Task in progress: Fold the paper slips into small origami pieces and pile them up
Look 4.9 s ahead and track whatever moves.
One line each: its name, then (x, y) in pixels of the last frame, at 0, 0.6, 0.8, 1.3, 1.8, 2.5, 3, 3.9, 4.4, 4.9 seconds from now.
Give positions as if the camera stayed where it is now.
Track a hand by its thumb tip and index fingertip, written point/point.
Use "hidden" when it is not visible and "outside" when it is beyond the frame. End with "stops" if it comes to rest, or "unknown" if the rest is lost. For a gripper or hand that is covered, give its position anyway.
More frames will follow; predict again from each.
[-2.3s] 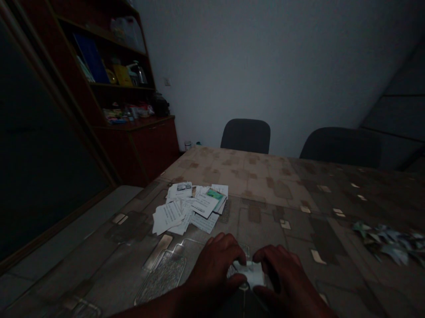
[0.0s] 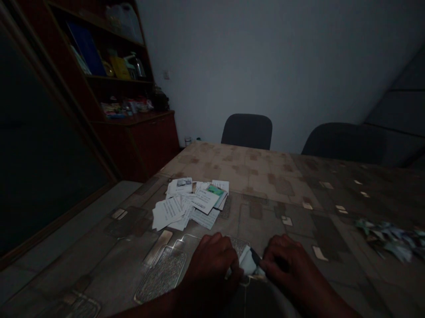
left hand: (234, 265)/(235, 270) (232, 263)/(231, 268) (232, 263)/(231, 268) (231, 264)/(231, 265) (227, 248)/(230, 253) (244, 276)/(241, 278) (245, 275)/(245, 276) (246, 272)/(244, 276) unknown
right hand: (262, 260)/(267, 272) (259, 260)/(266, 267) (260, 260)/(266, 267) (260, 259)/(267, 266) (262, 260)/(266, 267) (271, 255)/(274, 262) (259, 273)/(264, 283) (259, 272)/(265, 281) (259, 271)/(263, 278) unknown

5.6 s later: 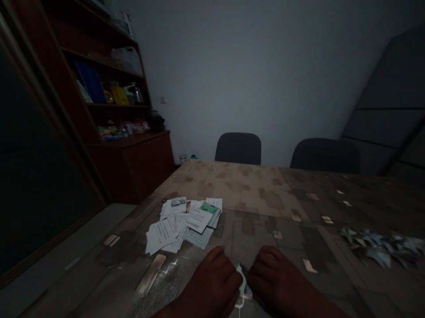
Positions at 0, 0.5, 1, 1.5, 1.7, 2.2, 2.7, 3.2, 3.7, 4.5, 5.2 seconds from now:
white printed paper slip: (243, 280) (245, 281) (248, 281) (247, 280) (247, 282) (249, 294) (246, 292) (245, 290) (250, 290) (250, 278) (242, 289)
left hand: (238, 283)/(235, 289) (243, 292)/(237, 290) (240, 292)/(235, 290) (244, 295)/(238, 290) (243, 290)/(239, 287) (233, 291)/(239, 297) (231, 284)/(234, 292) (232, 282)/(233, 288) (233, 284)/(236, 292) (243, 280)/(243, 258) (234, 265)/(235, 273)
right hand: (250, 284)/(253, 290) (249, 287)/(253, 289) (264, 288)/(261, 288) (257, 277)/(261, 285) (261, 278)/(262, 288) (264, 282)/(258, 287) (265, 268)/(263, 276) (269, 260)/(266, 267) (258, 274)/(263, 288) (258, 260)/(265, 277) (250, 288)/(247, 277)

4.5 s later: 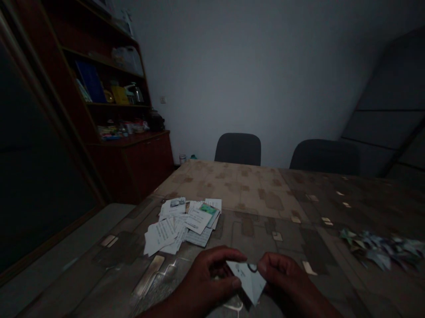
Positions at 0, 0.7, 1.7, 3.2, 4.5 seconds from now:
white printed paper slip: (249, 280) (241, 292) (243, 285) (243, 279) (241, 275)
left hand: (242, 283)/(242, 260) (233, 267)/(234, 276) (237, 282)/(234, 290) (227, 285)/(228, 286) outside/(249, 299)
right hand: (258, 262)/(264, 279) (250, 291)/(246, 279) (254, 284)/(251, 287) (249, 277)/(253, 281) (249, 272)/(252, 278)

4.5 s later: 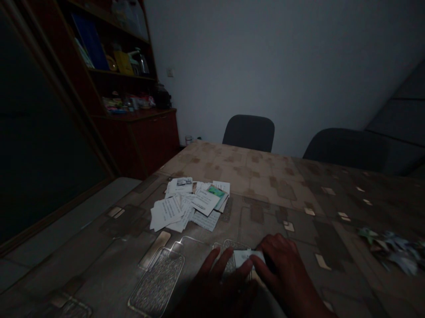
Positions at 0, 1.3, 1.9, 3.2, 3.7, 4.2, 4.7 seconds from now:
left hand: (246, 300)/(255, 283) (239, 284)/(244, 265) (242, 287)/(246, 266) (241, 281)/(245, 269) stops
right hand: (255, 257)/(258, 263) (254, 252)/(257, 261) (254, 252)/(257, 259) (256, 257)/(254, 257) (247, 254)/(251, 258) (247, 253)/(249, 257) (269, 261)/(260, 251)

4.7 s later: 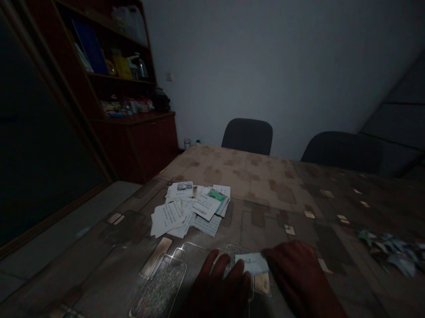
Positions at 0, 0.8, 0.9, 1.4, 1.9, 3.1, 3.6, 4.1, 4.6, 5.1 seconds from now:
white printed paper slip: (252, 263) (250, 263) (250, 263) (248, 262) (249, 262) (247, 270) (252, 284) (249, 282) stops
left hand: (244, 289)/(248, 277) (240, 285)/(240, 278) (237, 284)/(238, 278) (237, 285)/(237, 278) (236, 281)/(233, 279) (241, 265)/(233, 276) (245, 272)/(242, 279) (241, 286)/(233, 293) (242, 299)/(235, 291) (237, 294)/(234, 292)
right hand: (271, 265)/(262, 255) (282, 288)/(268, 274) (280, 285)/(266, 272) (266, 292)/(251, 277) (278, 280)/(266, 271) (255, 285)/(257, 287) (264, 290)/(256, 285) (261, 290)/(259, 292) (269, 294)/(258, 293) (272, 298)/(264, 299)

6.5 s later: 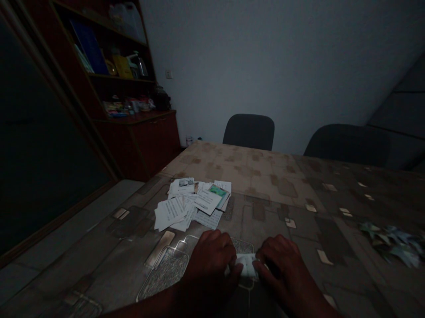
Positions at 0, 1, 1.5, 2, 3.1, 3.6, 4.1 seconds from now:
left hand: (235, 264)/(233, 266) (233, 261)/(232, 263) (233, 259)/(233, 263) (237, 262)/(236, 277) (230, 269)/(234, 274) (234, 271)/(233, 279) (230, 274)/(233, 272)
right hand: (255, 261)/(260, 269) (256, 259)/(260, 265) (257, 258)/(260, 261) (258, 258)/(260, 259) (269, 274)/(267, 288) (258, 274)/(261, 285) (270, 260)/(262, 256)

